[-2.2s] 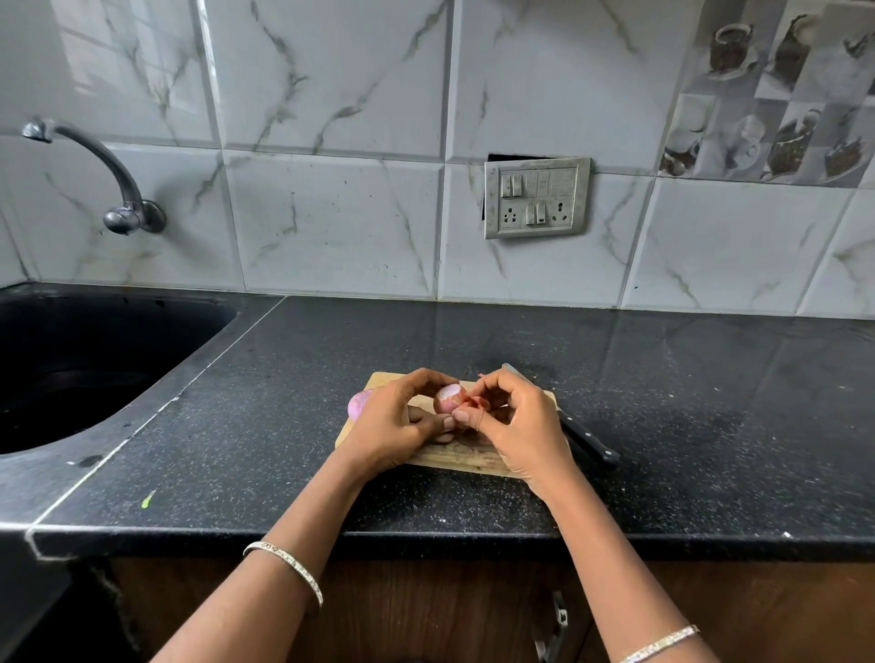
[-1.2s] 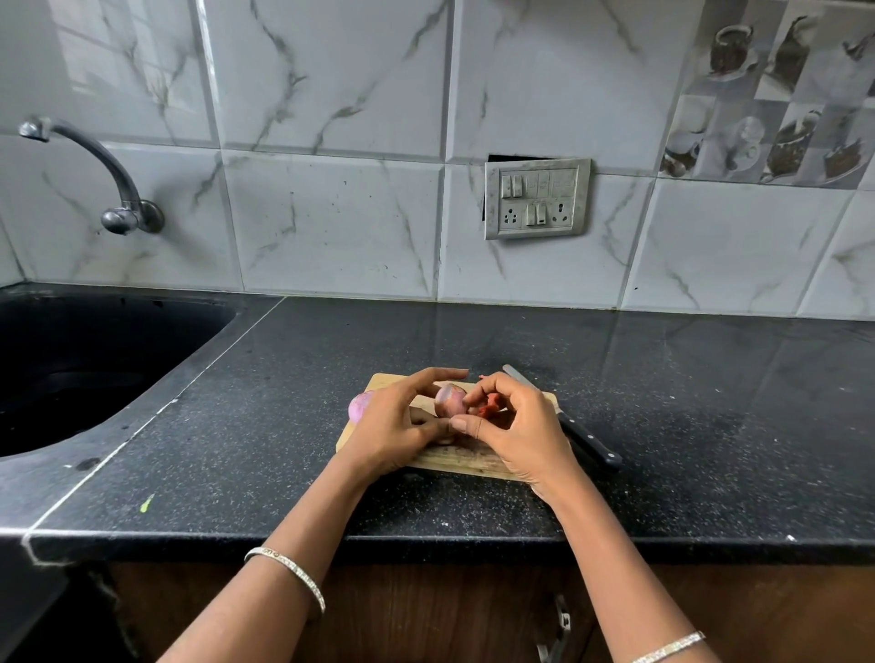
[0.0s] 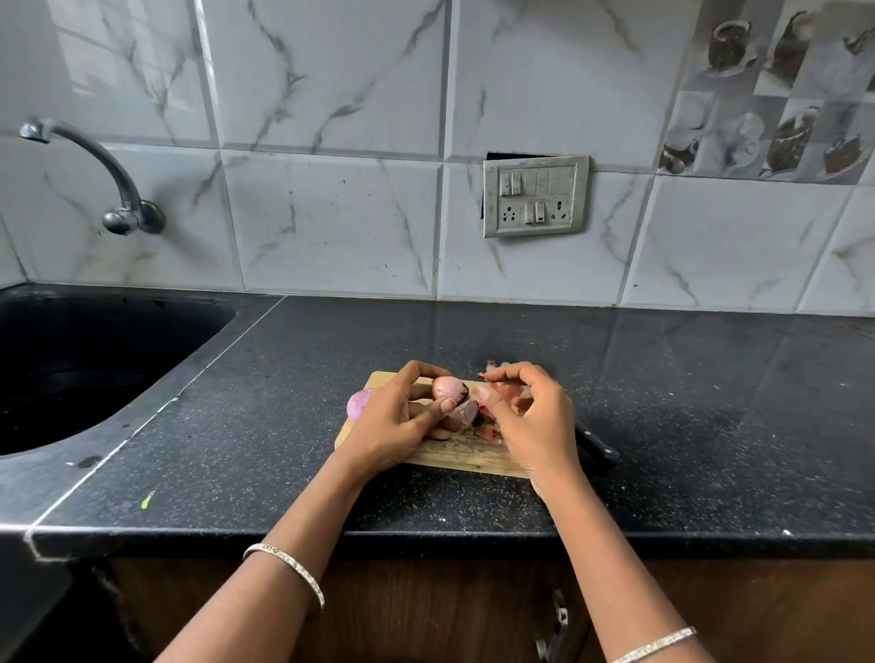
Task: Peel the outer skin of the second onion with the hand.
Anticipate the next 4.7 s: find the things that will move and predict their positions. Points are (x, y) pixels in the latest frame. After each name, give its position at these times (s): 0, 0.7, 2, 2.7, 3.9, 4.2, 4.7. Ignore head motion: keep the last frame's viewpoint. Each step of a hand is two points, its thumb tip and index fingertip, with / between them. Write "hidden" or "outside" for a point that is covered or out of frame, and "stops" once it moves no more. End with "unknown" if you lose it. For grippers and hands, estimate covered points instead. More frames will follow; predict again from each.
left hand: (451, 402)/(447, 383) (447, 383)/(456, 392) (439, 378)/(445, 397) (449, 391)/(443, 387) (429, 381)/(432, 376) (445, 394)/(452, 380) (451, 413)/(444, 395)
right hand: (480, 389)/(487, 380) (467, 392)/(471, 386) (471, 398)/(478, 400) (509, 378)/(498, 365) (442, 393)/(449, 374) (461, 384)/(462, 373) (469, 395)/(461, 385)

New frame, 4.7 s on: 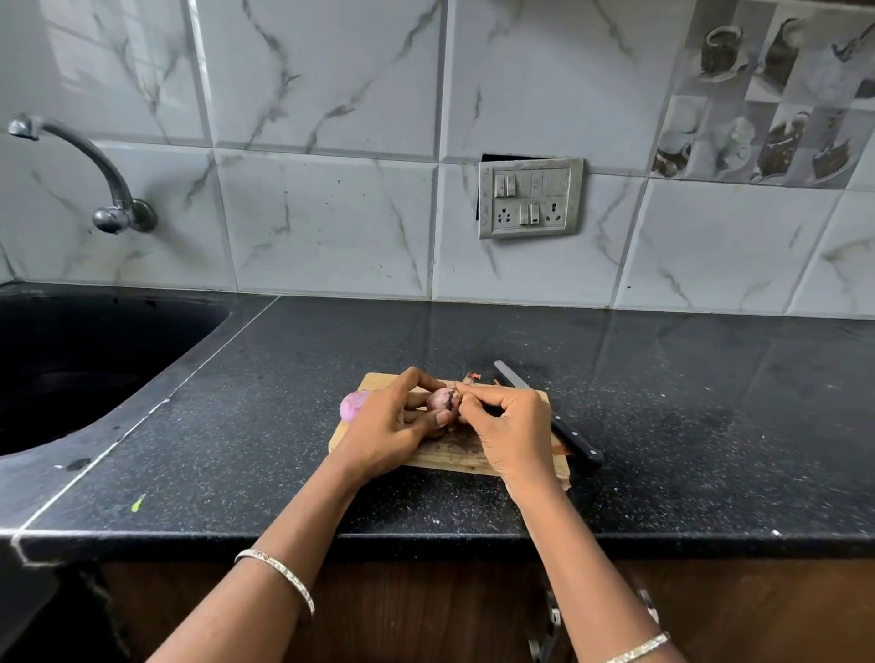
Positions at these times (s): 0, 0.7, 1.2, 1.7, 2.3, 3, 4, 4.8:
left hand: (445, 414)/(439, 397) (448, 419)/(435, 397) (444, 415)/(433, 395) (445, 421)/(434, 401) (443, 413)/(432, 393) (448, 419)/(434, 400) (428, 393)/(438, 372) (435, 405)/(437, 385)

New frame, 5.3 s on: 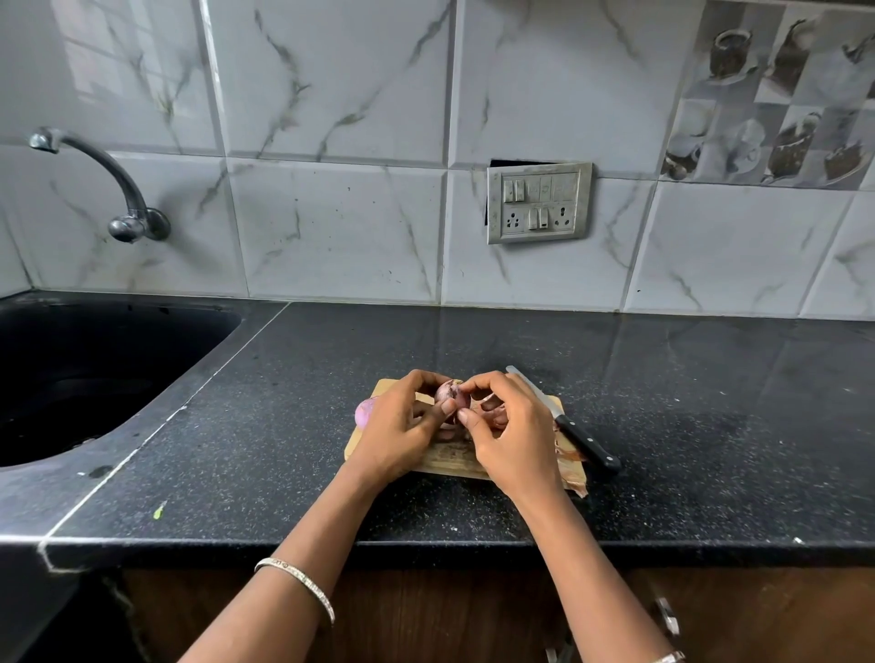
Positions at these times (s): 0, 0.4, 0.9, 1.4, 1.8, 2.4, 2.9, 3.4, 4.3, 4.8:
left hand: (452, 402)/(449, 390) (451, 402)/(449, 392) (446, 395)/(445, 387) (449, 395)/(445, 388) (450, 397)/(459, 375) (451, 396)/(456, 386) (447, 398)/(454, 386) (447, 398)/(453, 382) (442, 393)/(447, 381) (452, 400)/(463, 375)
right hand: (462, 412)/(463, 394) (459, 409)/(463, 395) (464, 416)/(465, 413) (463, 414)/(476, 383) (463, 417)/(465, 393) (461, 416)/(463, 393) (460, 415)/(467, 404) (457, 414)/(462, 391) (487, 396)/(487, 400) (464, 391)/(466, 385)

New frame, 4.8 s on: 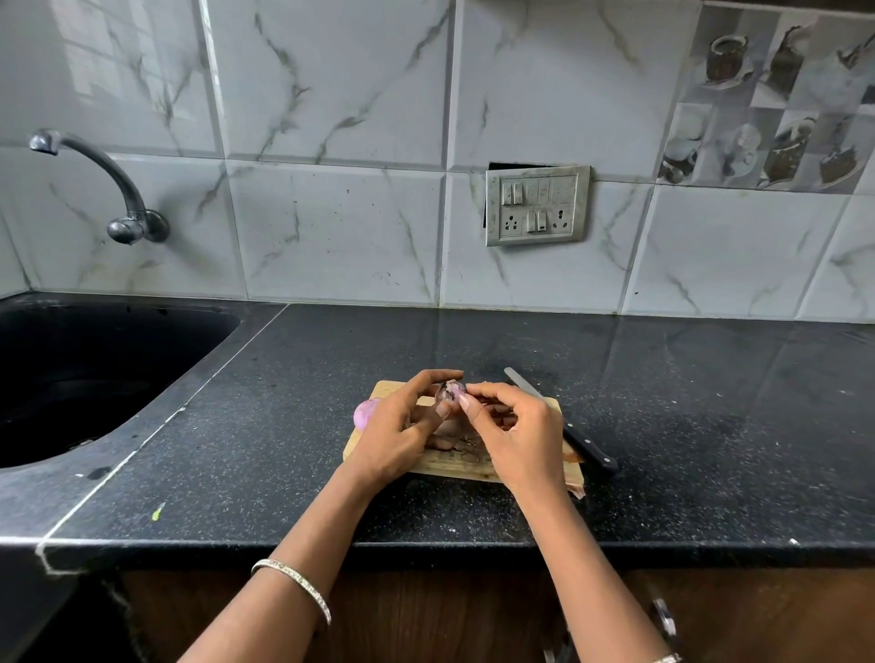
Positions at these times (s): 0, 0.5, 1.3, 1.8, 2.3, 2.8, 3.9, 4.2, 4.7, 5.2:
left hand: (450, 402)/(461, 377) (460, 407)/(462, 384) (441, 401)/(458, 377) (432, 396)/(450, 382) (436, 396)/(450, 386) (439, 399)/(453, 392) (455, 400)/(453, 385) (453, 404)/(451, 386) stops
right hand: (462, 393)/(465, 387) (482, 398)/(484, 401) (510, 398)/(501, 382) (457, 405)/(468, 402) (456, 409)/(463, 398) (460, 408)/(466, 408) (463, 396)/(458, 387) (468, 403)/(459, 390) (463, 403)/(462, 393) (470, 409)/(468, 408)

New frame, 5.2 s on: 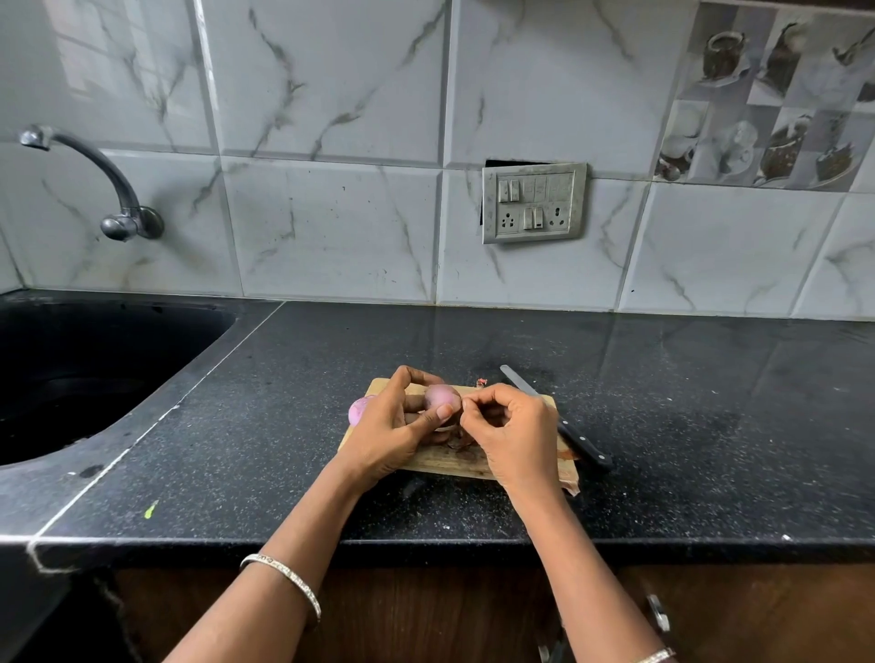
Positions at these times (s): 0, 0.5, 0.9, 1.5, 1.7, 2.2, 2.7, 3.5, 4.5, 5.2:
small red onion: (443, 401) (443, 398) (452, 401) (451, 402) (449, 406) (446, 406) (447, 405) (453, 400) (460, 403) (461, 402)
left hand: (450, 406)/(442, 386) (450, 406)/(445, 385) (452, 413)/(458, 383) (456, 419)/(449, 389) (458, 424)/(445, 393) (458, 424)/(440, 393) (460, 419)/(443, 392) (432, 406)/(444, 386) (444, 403)/(448, 377) (451, 401)/(453, 374)
right hand: (465, 406)/(463, 405) (484, 395)/(482, 399) (500, 390)/(497, 393) (454, 398)/(458, 391) (455, 402)/(455, 389) (462, 401)/(459, 390) (459, 400)/(458, 392) (444, 425)/(456, 376) (450, 424)/(459, 377) (454, 421)/(463, 376)

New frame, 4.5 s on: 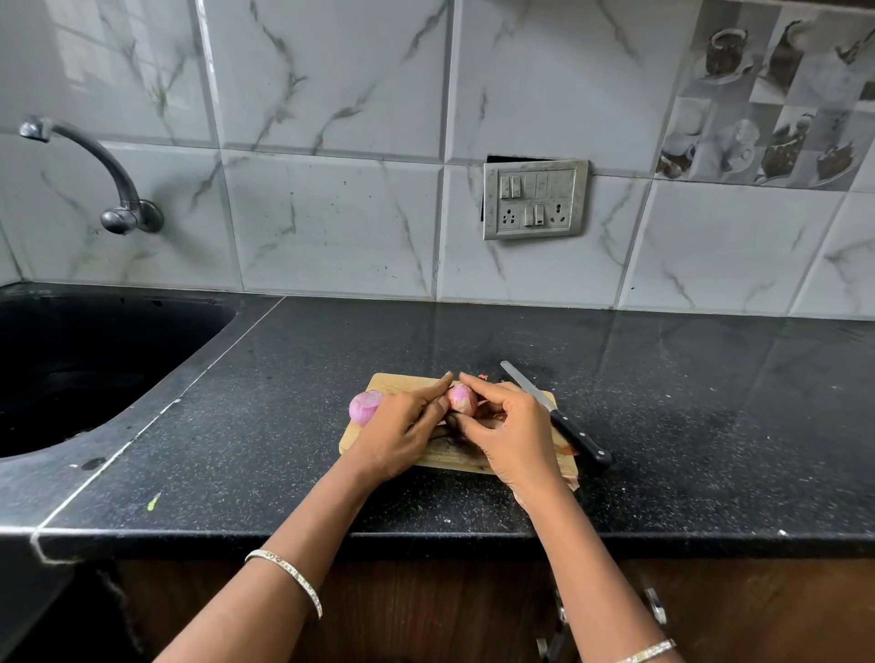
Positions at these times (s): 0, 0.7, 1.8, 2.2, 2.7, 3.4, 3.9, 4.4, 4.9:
small red onion: (461, 398) (462, 398) (459, 394) (477, 387) (478, 386) (451, 390) (450, 394) (452, 393) (457, 395)
left hand: (445, 398)/(449, 373) (452, 396)/(454, 369) (427, 386)/(417, 384) (427, 389)/(416, 388) (459, 389)/(458, 364) (456, 409)/(443, 375) (454, 411)/(455, 374) (455, 409)/(458, 370) (452, 411)/(465, 372)
right hand: (451, 419)/(460, 373) (454, 416)/(463, 371) (442, 418)/(463, 377) (455, 409)/(487, 370) (451, 398)/(493, 371) (465, 405)/(463, 367) (466, 390)/(469, 378) (472, 391)/(468, 383) (482, 389)/(475, 395)

